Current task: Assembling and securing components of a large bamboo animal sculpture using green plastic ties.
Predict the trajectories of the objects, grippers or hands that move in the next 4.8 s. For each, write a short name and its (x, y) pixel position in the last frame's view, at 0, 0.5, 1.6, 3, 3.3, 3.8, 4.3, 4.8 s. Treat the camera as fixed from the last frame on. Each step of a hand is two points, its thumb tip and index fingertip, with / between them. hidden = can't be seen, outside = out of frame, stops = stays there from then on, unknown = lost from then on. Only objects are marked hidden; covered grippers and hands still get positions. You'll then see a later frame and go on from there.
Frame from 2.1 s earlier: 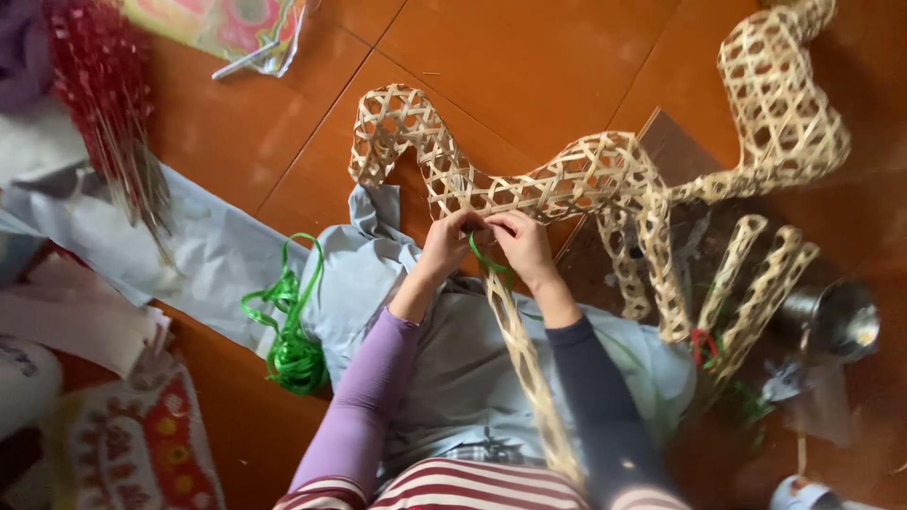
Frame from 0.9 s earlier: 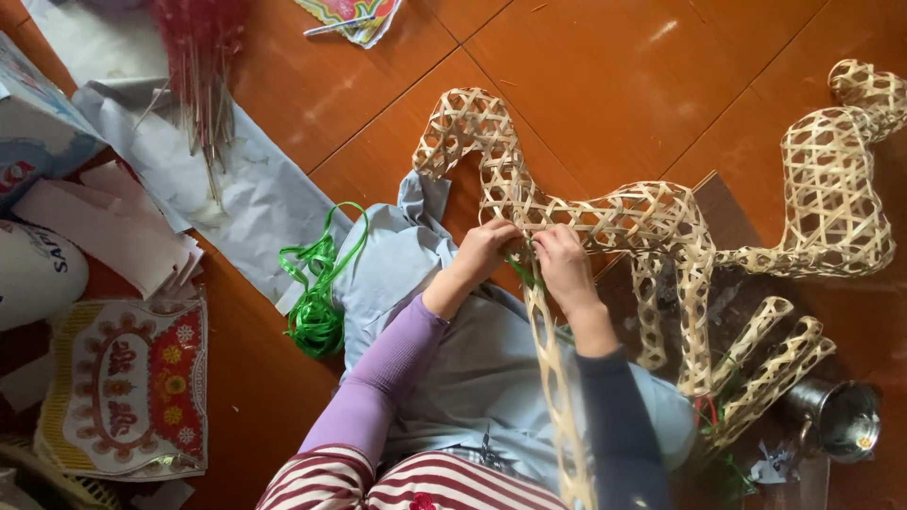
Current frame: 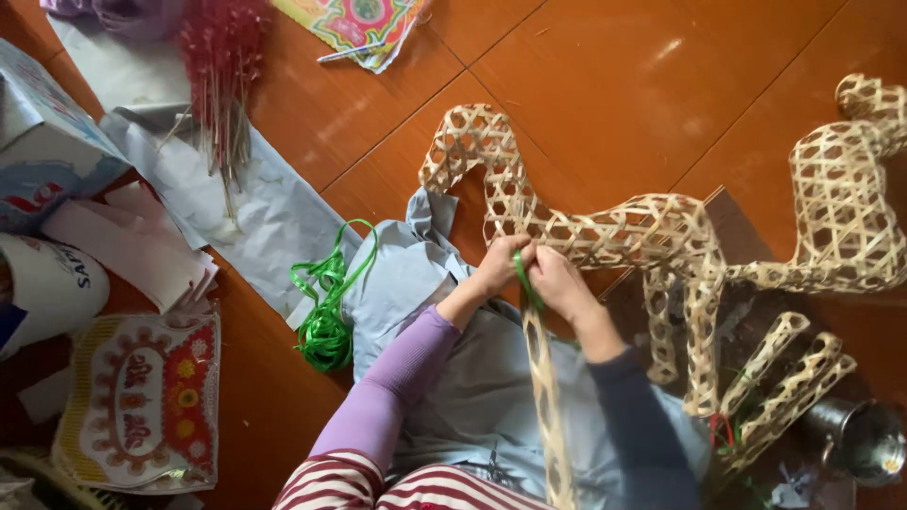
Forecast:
woven bamboo horse frame with legs: (588, 238) (591, 220) (597, 230) (603, 232) (585, 236) (582, 225) (600, 227) (589, 225)
red-handled scissors: (720, 422) (720, 422) (720, 422) (720, 422) (720, 422) (692, 397) (737, 441) (787, 491)
green plastic tie strip: (524, 276) (542, 261) (531, 255) (562, 239) (521, 232) (514, 220) (524, 228) (527, 218)
left hand: (536, 245)/(534, 254) (535, 247)/(530, 248) (533, 242)/(535, 229) (530, 255)/(536, 243) (520, 250)/(515, 245) (513, 236)/(510, 234) (526, 242)/(522, 236) (532, 240)/(526, 235)
right hand: (531, 260)/(526, 259) (541, 250)/(541, 250) (537, 259)/(535, 249) (576, 292)/(575, 268) (748, 370)/(758, 362) (696, 404)/(709, 409) (711, 418)/(722, 419) (772, 495)/(771, 485)

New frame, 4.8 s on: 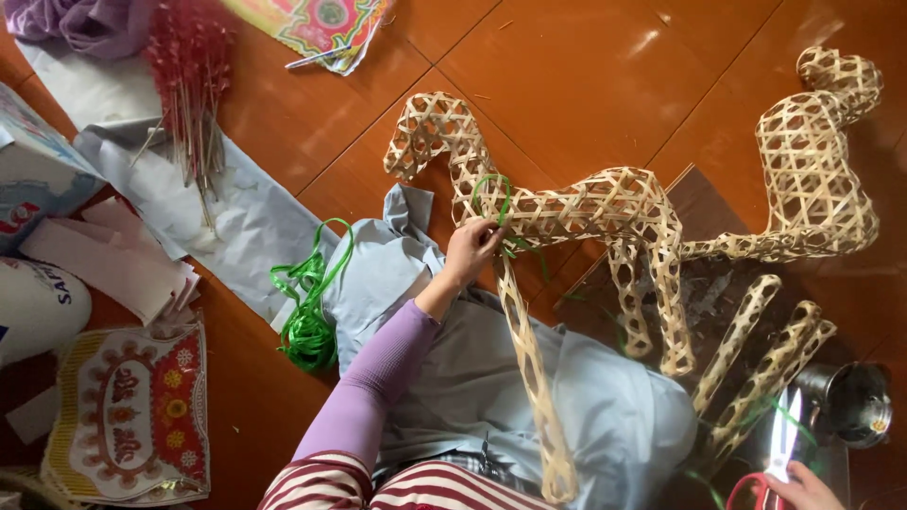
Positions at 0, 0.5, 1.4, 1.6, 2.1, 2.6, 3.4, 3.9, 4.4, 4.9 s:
woven bamboo horse frame with legs: (560, 213) (562, 216) (560, 209) (565, 210) (569, 216) (567, 215) (555, 222) (567, 220) (567, 220) (570, 238)
red-handled scissors: (777, 468) (826, 411) (774, 329) (665, 308) (574, 290) (548, 290) (550, 312) (559, 360) (547, 347) (540, 347)
green plastic tie strip: (499, 210) (504, 213) (509, 206) (509, 208) (498, 206) (549, 238) (535, 233) (584, 241) (588, 287) (592, 329)
left hand: (505, 231)/(499, 226) (508, 231)/(505, 226) (508, 221)/(504, 220) (508, 224)/(508, 222) (497, 214)/(498, 212) (531, 264)/(537, 255) (512, 256)/(518, 245) (560, 264)/(564, 249) (550, 328)/(557, 322) (481, 221)/(455, 216)
right hand: (762, 472)/(761, 463) (810, 419)/(824, 388) (755, 348)/(758, 323) (655, 335)/(671, 300) (563, 318)/(583, 285) (540, 294)/(542, 277) (545, 318)/(545, 298) (567, 368)/(570, 353) (564, 327)/(562, 314) (596, 353)/(599, 337)

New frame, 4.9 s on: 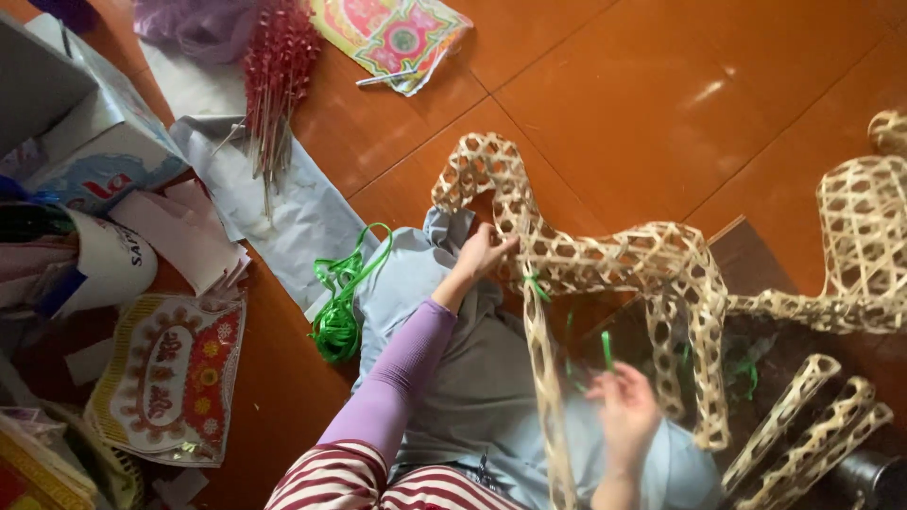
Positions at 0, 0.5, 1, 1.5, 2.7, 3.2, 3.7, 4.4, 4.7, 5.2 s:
woven bamboo horse frame with legs: (595, 264) (630, 166) (693, 177) (750, 224) (757, 230) (764, 238) (757, 235) (735, 188) (734, 159) (711, 166)
red-handled scissors: (540, 339) (528, 325) stops
green plastic tie strip: (605, 351) (640, 363) (590, 339) (673, 245) (587, 299) (680, 231) (666, 232) (729, 269) (735, 230) (738, 258)
left hand: (512, 238)/(489, 231) (519, 155)/(515, 151) (612, 151)/(601, 94) (648, 196)/(649, 140) (701, 199)/(698, 203) (699, 200)/(706, 203) (697, 197)/(700, 215) (696, 200)/(701, 207) (697, 202)/(702, 206) (691, 205)/(695, 212)
right hand: (606, 376)/(611, 361) (653, 392)/(661, 379) (673, 373)/(685, 356) (684, 271)/(680, 268) (651, 238)/(639, 224) (680, 248)/(708, 202) (666, 254)/(696, 206) (739, 276)/(745, 266) (763, 257)/(773, 240) (729, 226)/(737, 230)

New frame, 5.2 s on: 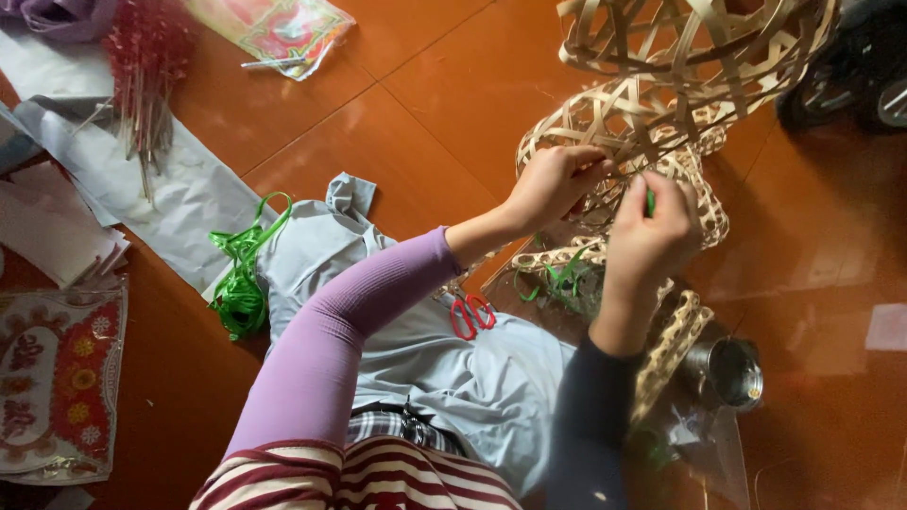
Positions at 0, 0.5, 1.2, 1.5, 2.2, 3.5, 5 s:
woven bamboo horse frame with legs: (624, 130) (619, 133) (620, 126) (633, 128) (654, 130) (637, 151) (655, 150)
green plastic tie strip: (649, 201) (608, 142) (566, 259) (569, 257) (567, 261) (558, 226) (569, 222)
left hand: (610, 166)/(611, 174) (604, 164)/(601, 176) (570, 178)/(584, 145) (590, 170)/(592, 155) (622, 197)/(612, 186) (623, 207)/(615, 191) (594, 198)/(590, 189)
right hand: (641, 176)/(647, 177) (614, 172)/(603, 175) (608, 171)/(595, 176) (608, 169)/(593, 186) (627, 173)/(622, 176) (621, 206)/(624, 217) (643, 206)/(637, 221)

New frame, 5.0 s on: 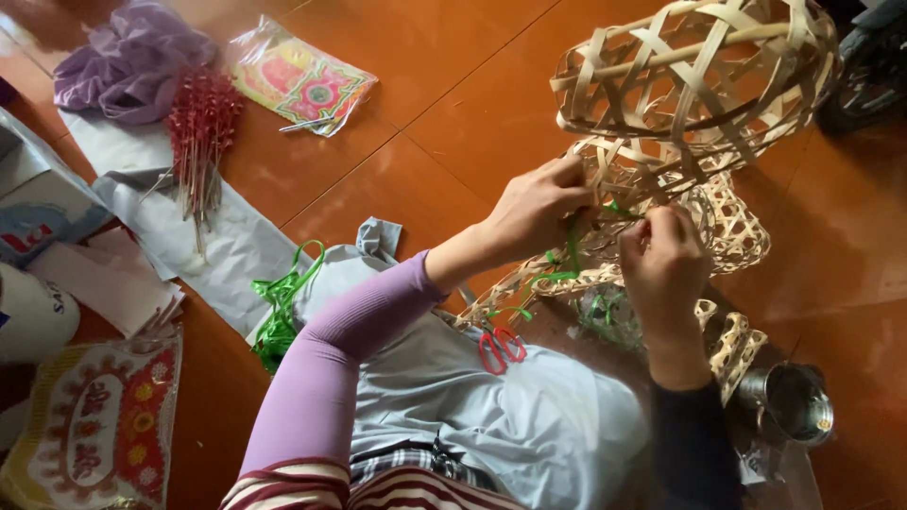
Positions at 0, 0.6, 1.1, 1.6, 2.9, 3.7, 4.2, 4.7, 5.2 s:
woven bamboo horse frame with legs: (652, 167) (646, 164) (638, 162) (637, 149) (630, 164) (614, 167) (622, 160) (580, 182) (491, 217)
red-handled scissors: (493, 339) (493, 339) (493, 339) (493, 339) (493, 339) (493, 339) (493, 339) (493, 339) (509, 369)
green plastic tie strip: (572, 241) (584, 254) (597, 263) (618, 257) (623, 316) (664, 361) (634, 355) (469, 186) (469, 186)
left hand: (593, 216)/(588, 208) (620, 225)/(611, 217) (611, 230)/(615, 216) (621, 213)/(622, 197) (631, 206)/(656, 182) (607, 226)/(612, 193) (544, 252)/(530, 215) (496, 298)/(495, 281) (548, 354)/(549, 352)
right hand: (647, 222)/(643, 238) (645, 218)/(643, 228) (615, 215)/(634, 216) (632, 206)/(635, 216) (621, 212)/(638, 202) (623, 207)/(617, 198) (649, 227)/(661, 206) (639, 396)/(615, 401) (510, 391)/(513, 380)

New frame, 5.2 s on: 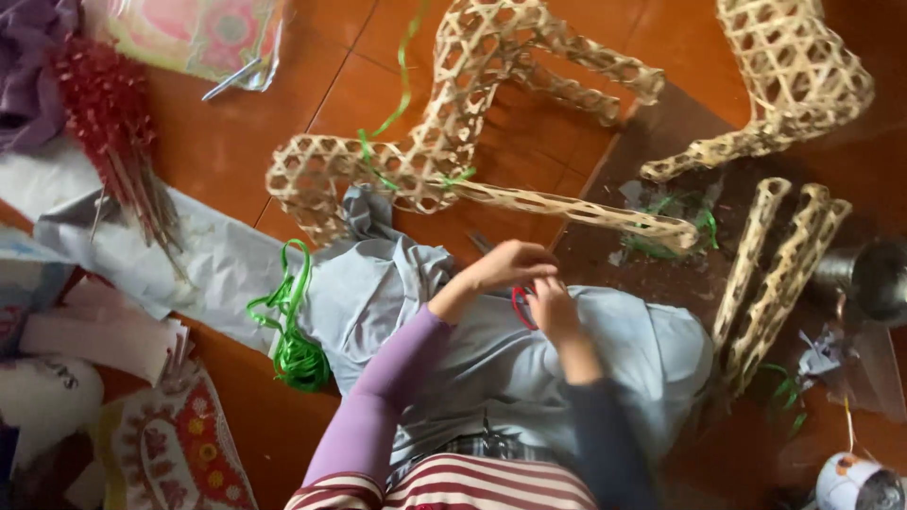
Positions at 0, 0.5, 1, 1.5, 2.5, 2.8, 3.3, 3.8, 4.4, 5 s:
red-handled scissors: (516, 288) (526, 277) (428, 244) (416, 217) (528, 283) (506, 278) stops
green plastic tie strip: (402, 88) (402, 88) (344, 109) (334, 118) (552, 232) (633, 334) (687, 341) (699, 353) (646, 291) (639, 295)
woven bamboo leg tube: (745, 258) (745, 258) (745, 258) (745, 258) (745, 258) (745, 258) (797, 282) outside (427, 358) (290, 388)
left hand: (553, 267)/(554, 261) (370, 147)/(360, 149) (341, 143)/(353, 143) (349, 152)/(368, 175) (520, 285)/(540, 273) (533, 345)/(527, 352) (511, 414)/(517, 400) (513, 337)/(517, 322) (520, 342)/(540, 320) (405, 316)/(382, 275)
right hand: (524, 300)/(525, 289) (533, 294)/(535, 269) (435, 239)/(421, 259) (419, 195)/(386, 221) (531, 305)/(534, 282) (703, 306)/(659, 266) (705, 337)/(712, 341) (771, 364)/(759, 349) (615, 325)/(598, 311) (632, 209)/(641, 191)

